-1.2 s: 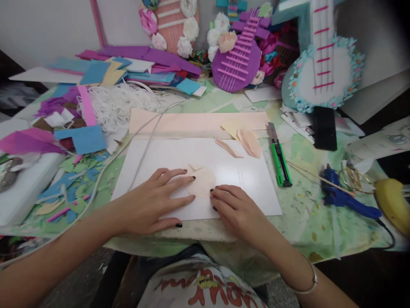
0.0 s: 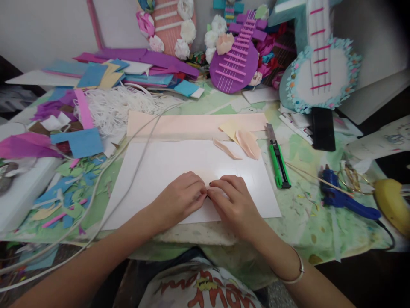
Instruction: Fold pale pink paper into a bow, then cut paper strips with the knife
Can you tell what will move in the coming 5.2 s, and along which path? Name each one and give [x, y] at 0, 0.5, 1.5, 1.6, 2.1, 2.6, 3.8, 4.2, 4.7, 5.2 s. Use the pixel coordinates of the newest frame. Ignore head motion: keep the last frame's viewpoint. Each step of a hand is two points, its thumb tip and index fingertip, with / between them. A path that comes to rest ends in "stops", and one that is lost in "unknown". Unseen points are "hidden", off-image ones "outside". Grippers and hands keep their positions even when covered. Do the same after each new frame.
left hand: [205, 194]/[206, 195] [190, 197]/[198, 197] [190, 194]/[193, 198] [190, 194]/[193, 197] [192, 193]/[192, 197] [192, 194]/[193, 196] [192, 213]/[205, 197] [193, 212]/[205, 197] [191, 213]/[200, 198] [191, 212]/[204, 198]
right hand: [214, 196]/[206, 193] [228, 190]/[218, 193] [225, 195]/[221, 195] [225, 195]/[221, 195] [224, 193]/[222, 195] [223, 193]/[222, 195] [224, 209]/[214, 197] [226, 206]/[214, 196] [230, 205]/[219, 196] [230, 204]/[220, 198]

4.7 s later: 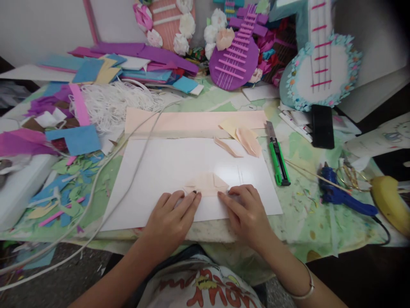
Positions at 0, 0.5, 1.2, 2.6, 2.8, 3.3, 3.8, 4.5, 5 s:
small pale pink folded paper: [207, 184] [207, 184] [206, 184] [207, 183] [207, 184] [214, 183] stops
left hand: [191, 210]/[200, 196] [192, 210]/[204, 195] [192, 209]/[203, 193] [195, 194]/[196, 195] [195, 193]/[199, 192] [212, 208]/[218, 190] [212, 207]/[219, 190] [211, 206]/[221, 191] [211, 206]/[223, 192]
right hand: [230, 202]/[220, 194] [230, 201]/[221, 195] [225, 208]/[215, 196] [224, 189]/[217, 188] [223, 190]/[214, 187] [232, 184]/[220, 182] [231, 181]/[221, 180] [229, 180]/[222, 179] [228, 179]/[224, 180]

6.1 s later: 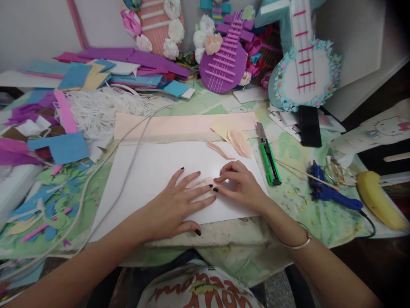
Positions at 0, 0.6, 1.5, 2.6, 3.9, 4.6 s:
small pale pink folded paper: [205, 187] [205, 188] [202, 196] [202, 207] [201, 203] [201, 202]
left hand: [201, 227]/[216, 199] [200, 228]/[216, 201] [191, 228]/[192, 209] [189, 223]/[195, 220] [184, 212]/[187, 215] [185, 210]/[188, 213]
right hand: [217, 186]/[216, 183] [222, 183]/[216, 183] [219, 220]/[213, 204] [221, 213]/[215, 216] [221, 206]/[219, 209] [219, 204]/[219, 208]

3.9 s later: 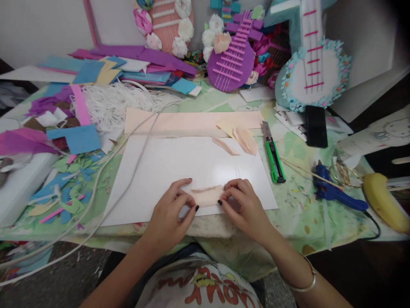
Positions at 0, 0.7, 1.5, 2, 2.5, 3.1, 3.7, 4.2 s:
left hand: [190, 204]/[193, 207] [191, 202]/[194, 205] [193, 203]/[197, 201] [198, 214]/[203, 205] [202, 225]/[207, 208] [202, 225]/[209, 208] [201, 225]/[203, 209] [199, 224]/[203, 209]
right hand: [226, 200]/[224, 202] [224, 198]/[224, 202] [224, 198]/[223, 199] [225, 203]/[216, 202] [224, 216]/[216, 206] [222, 219]/[214, 209] [227, 216]/[219, 206] [228, 213]/[218, 208]

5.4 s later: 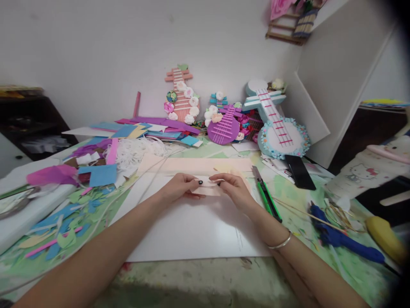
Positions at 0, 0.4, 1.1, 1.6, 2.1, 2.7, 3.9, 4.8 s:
left hand: [206, 182]/[201, 189] [208, 182]/[207, 187] [211, 189]/[211, 185] [209, 184]/[207, 185] [208, 184]/[207, 185] [203, 183]/[206, 178] [204, 180]/[201, 180] [206, 187]/[203, 187]
right hand: [219, 186]/[211, 181] [213, 190]/[213, 184] [214, 191]/[214, 186] [216, 186]/[214, 182] [216, 183]/[214, 185] [221, 184]/[216, 178] [223, 183]/[220, 182] [217, 187]/[218, 180]

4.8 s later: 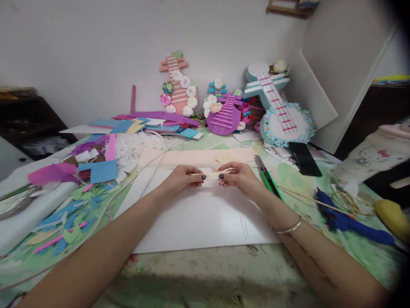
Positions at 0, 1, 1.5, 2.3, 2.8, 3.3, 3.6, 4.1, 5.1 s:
small pale pink folded paper: [212, 176] [212, 180] [212, 181] [213, 178] [215, 179] [212, 176] [211, 176] [211, 175] [217, 184]
right hand: [220, 177]/[220, 170] [214, 183]/[214, 178] [216, 184]/[215, 178] [225, 180]/[216, 172] [221, 176]/[216, 173] [217, 180]/[216, 177] [219, 177]/[217, 176] [218, 178]/[215, 176] [216, 177]/[211, 182]

